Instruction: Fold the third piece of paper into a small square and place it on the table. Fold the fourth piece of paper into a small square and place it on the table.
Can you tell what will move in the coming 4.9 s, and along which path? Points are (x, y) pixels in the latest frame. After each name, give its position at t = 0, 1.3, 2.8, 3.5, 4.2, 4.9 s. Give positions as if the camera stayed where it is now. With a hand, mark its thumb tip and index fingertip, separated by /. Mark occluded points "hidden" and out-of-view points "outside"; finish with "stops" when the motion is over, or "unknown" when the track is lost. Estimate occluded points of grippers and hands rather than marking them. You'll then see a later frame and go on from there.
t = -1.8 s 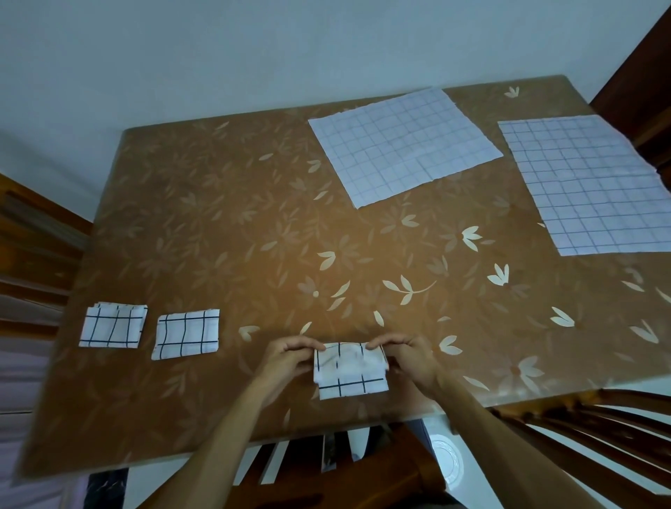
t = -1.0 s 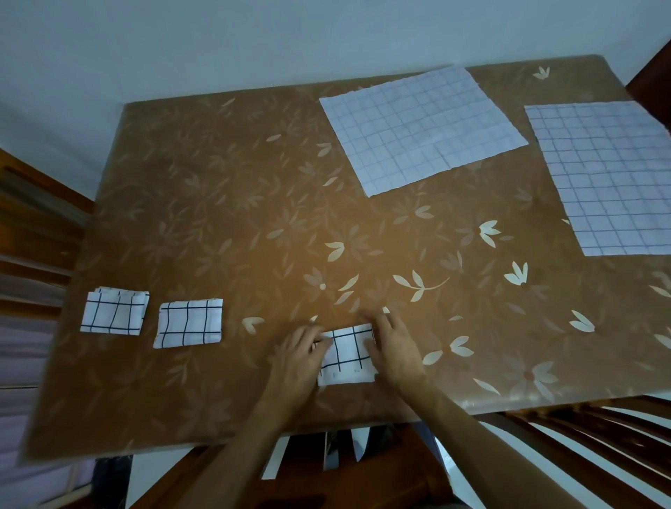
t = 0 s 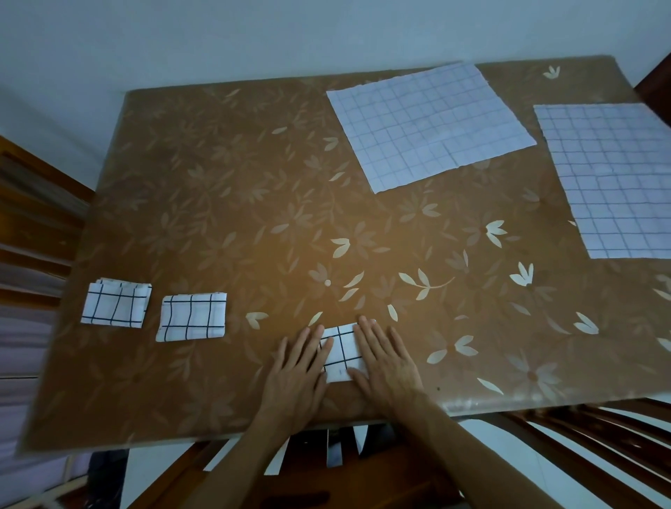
white grid-patterned sheet: (342, 353) (332, 313) (326, 306) stops
white grid-patterned sheet: (429, 125) (429, 125) (448, 103) (445, 118) (495, 230) (550, 324)
left hand: (325, 373)/(325, 340) (326, 333)/(328, 306) (404, 191)/(399, 177) (431, 189)/(422, 205) (395, 319)/(428, 275) (454, 438)/(434, 349)
right hand: (351, 366)/(361, 331) (343, 346)/(330, 310) (461, 174)/(452, 162) (444, 218)/(433, 181) (534, 282)/(532, 282) (648, 340)/(657, 355)

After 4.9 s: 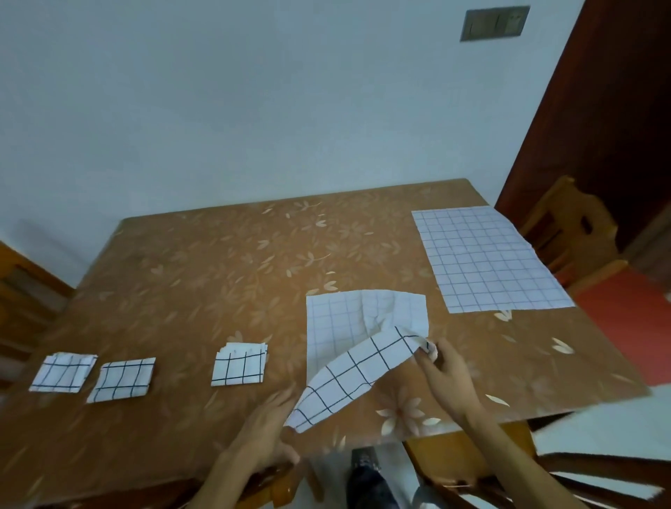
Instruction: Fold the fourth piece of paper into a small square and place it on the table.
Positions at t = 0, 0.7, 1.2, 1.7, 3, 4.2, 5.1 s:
white grid-patterned sheet: (360, 346) (350, 361) (349, 356) (350, 348) (357, 312) (357, 329) (363, 334)
left hand: (307, 457)/(301, 384) (284, 404)/(285, 398) (293, 387)/(291, 376) (285, 390)/(286, 386) (297, 379)/(289, 376) (295, 405)/(297, 410) (300, 403)/(299, 394)
right hand: (418, 349)/(420, 358) (445, 379)/(441, 366) (417, 402)/(429, 380) (447, 383)/(438, 373) (411, 337)/(407, 323) (433, 372)/(432, 378) (443, 377)/(448, 370)

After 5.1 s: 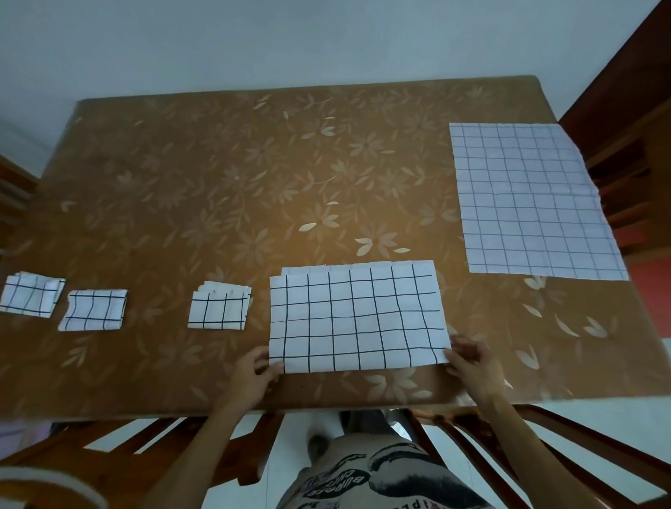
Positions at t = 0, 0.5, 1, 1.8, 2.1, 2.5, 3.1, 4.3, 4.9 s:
white grid-patterned sheet: (358, 318) (360, 314) (362, 313) (357, 310) (360, 312) (364, 316) (372, 342) (358, 348) (366, 350)
left hand: (282, 363)/(281, 351) (306, 342)/(301, 327) (347, 339)/(335, 308) (331, 344)/(317, 312) (294, 340)/(291, 317) (267, 370)/(277, 328) (292, 349)/(297, 349) (305, 370)/(298, 380) (309, 369)/(307, 369)
right hand: (447, 351)/(454, 343) (422, 333)/(426, 318) (365, 336)/(368, 306) (403, 345)/(402, 324) (323, 387)/(318, 366) (333, 380)/(331, 368) (372, 413)/(378, 376) (401, 374)/(400, 376) (425, 382)/(418, 393)

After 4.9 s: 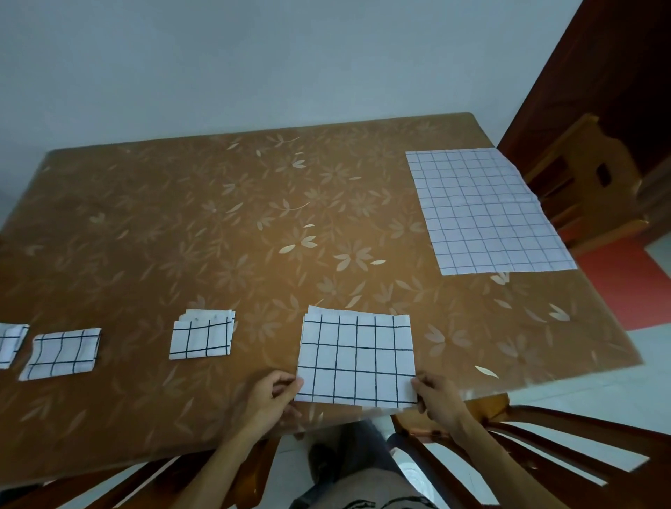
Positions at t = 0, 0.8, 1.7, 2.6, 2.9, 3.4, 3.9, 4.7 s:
left hand: (301, 382)/(299, 384) (307, 386)/(306, 385) (308, 383)/(306, 398) (324, 392)/(328, 370) (368, 386)/(369, 355) (363, 390)/(361, 353) (317, 398)/(324, 354) (275, 375)/(301, 337)
right hand: (417, 382)/(411, 394) (405, 378)/(406, 395) (409, 381)/(416, 407) (408, 384)/(414, 403) (408, 387)/(416, 401) (381, 383)/(390, 353) (388, 379)/(392, 351) (362, 426)/(348, 403)

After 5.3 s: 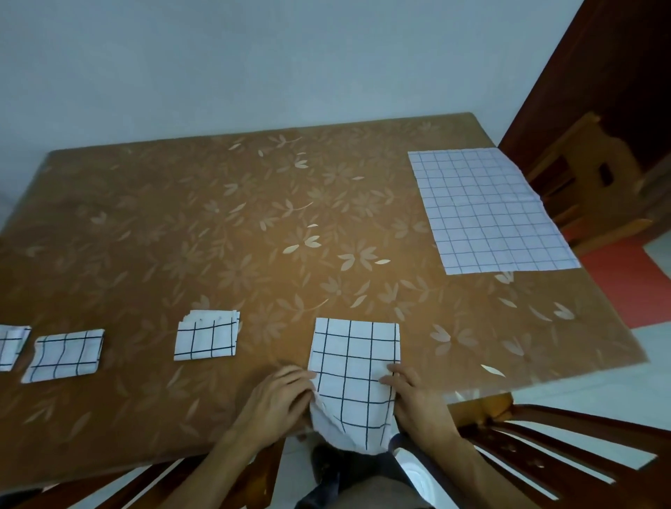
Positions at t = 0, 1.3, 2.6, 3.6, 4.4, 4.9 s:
white grid-patterned sheet: (354, 380) (353, 353) (355, 356) (362, 364) (357, 348) (358, 347)
left hand: (306, 392)/(313, 385) (317, 366)/(305, 385) (337, 375)/(334, 343) (341, 404)/(347, 376) (335, 364)/(332, 356) (339, 371)/(335, 345)
right hand: (390, 400)/(382, 381) (395, 365)/(401, 360) (387, 362)/(393, 333) (393, 372)/(398, 355) (386, 356)/(383, 364) (384, 354)/(388, 359)

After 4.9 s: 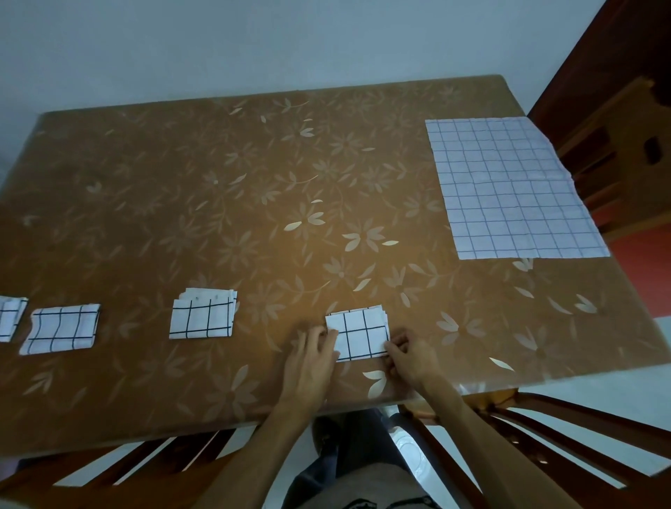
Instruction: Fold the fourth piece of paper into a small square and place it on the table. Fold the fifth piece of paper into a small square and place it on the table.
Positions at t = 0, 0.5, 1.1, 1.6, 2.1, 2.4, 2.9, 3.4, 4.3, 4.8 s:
white grid-patterned sheet: (359, 334) (358, 332) (357, 332) (344, 308) stops
left hand: (337, 358)/(335, 331) (334, 376)/(334, 338) (343, 357)/(343, 326) (326, 330)/(328, 304) (334, 320)/(334, 290) (334, 316)/(346, 305) (498, 382)/(502, 374) (644, 437)/(634, 421) outside outside
right hand: (386, 342)/(390, 347) (352, 360)/(352, 331) (376, 353)/(382, 327) (361, 322)/(361, 301) (370, 326)/(375, 299) (418, 335)/(412, 324) (606, 429)/(582, 392) outside outside outside

